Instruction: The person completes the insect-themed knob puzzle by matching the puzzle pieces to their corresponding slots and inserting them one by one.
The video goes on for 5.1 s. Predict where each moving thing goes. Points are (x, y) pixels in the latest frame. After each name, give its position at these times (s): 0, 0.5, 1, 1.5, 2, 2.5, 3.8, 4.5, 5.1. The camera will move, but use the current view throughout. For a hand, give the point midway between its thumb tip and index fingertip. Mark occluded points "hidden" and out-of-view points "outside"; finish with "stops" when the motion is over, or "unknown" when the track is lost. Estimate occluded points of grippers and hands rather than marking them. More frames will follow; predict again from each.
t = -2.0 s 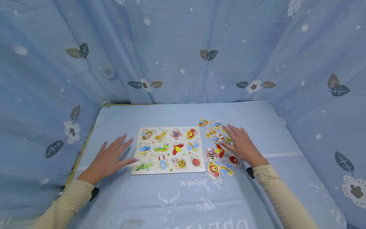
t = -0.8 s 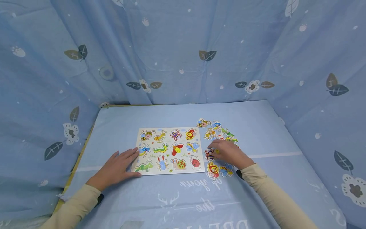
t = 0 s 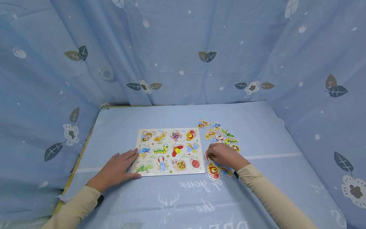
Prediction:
striped spider puzzle piece: (210, 155) (210, 155) (209, 155) (208, 155) (207, 154) (206, 153) (201, 151) (197, 149) (194, 148)
right hand: (208, 156) (208, 157) (208, 156) (207, 155) (210, 155) (209, 155) (200, 152) (198, 150) (196, 148)

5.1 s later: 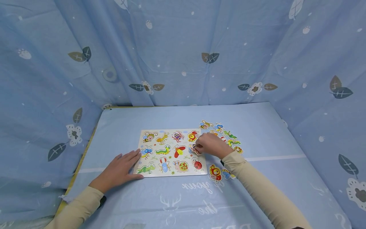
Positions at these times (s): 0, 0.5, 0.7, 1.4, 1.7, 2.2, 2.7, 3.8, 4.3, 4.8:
striped spider puzzle piece: (197, 149) (194, 148) (194, 148) (191, 147) (190, 145) (188, 144) (184, 142) (179, 139) stops
right hand: (199, 149) (196, 148) (195, 147) (192, 145) (191, 145) (187, 144) (184, 143) (181, 138) (179, 137) (177, 136)

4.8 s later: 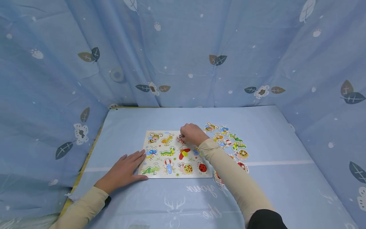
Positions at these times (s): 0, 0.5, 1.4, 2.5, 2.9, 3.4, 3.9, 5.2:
right hand: (182, 138) (181, 138) (180, 138) (196, 135) (204, 132) (210, 129) (208, 128) (208, 127)

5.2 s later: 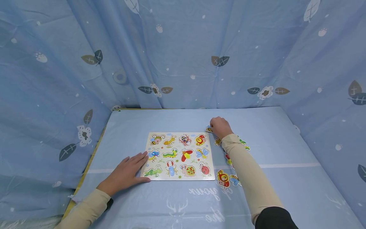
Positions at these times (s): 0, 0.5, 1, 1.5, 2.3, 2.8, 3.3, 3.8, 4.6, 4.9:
yellow bee puzzle piece: (210, 130) (207, 129) (203, 129) (199, 129) (191, 130) (186, 131) (181, 132) (176, 134) (171, 135) (169, 136)
right hand: (210, 128) (207, 128) (203, 128) (199, 128) (190, 129) (186, 130) (181, 130) (176, 131) (169, 133) (167, 134)

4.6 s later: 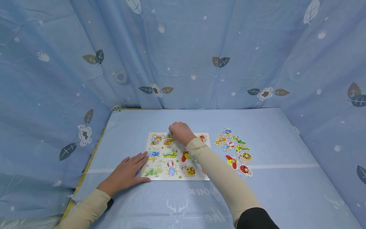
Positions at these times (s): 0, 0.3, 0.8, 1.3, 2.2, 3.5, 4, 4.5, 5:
yellow bee puzzle piece: (172, 135) (169, 136) (166, 137) (164, 138) (160, 139) (156, 140) stops
right hand: (170, 133) (167, 134) (165, 136) (163, 136) (161, 138) (159, 139) (155, 140) stops

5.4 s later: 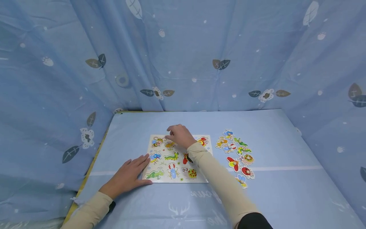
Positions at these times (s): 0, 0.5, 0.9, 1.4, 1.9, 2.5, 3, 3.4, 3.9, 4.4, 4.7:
blue fly puzzle piece: (229, 134) (229, 134) (229, 134) (229, 134) (228, 134) (226, 133) (222, 133) (218, 133) (215, 133) (210, 134) (208, 134)
right hand: (164, 135) (204, 131) (226, 132) (227, 134) (226, 134) (225, 133) (221, 134) (218, 133) (214, 133) (210, 133) (207, 134)

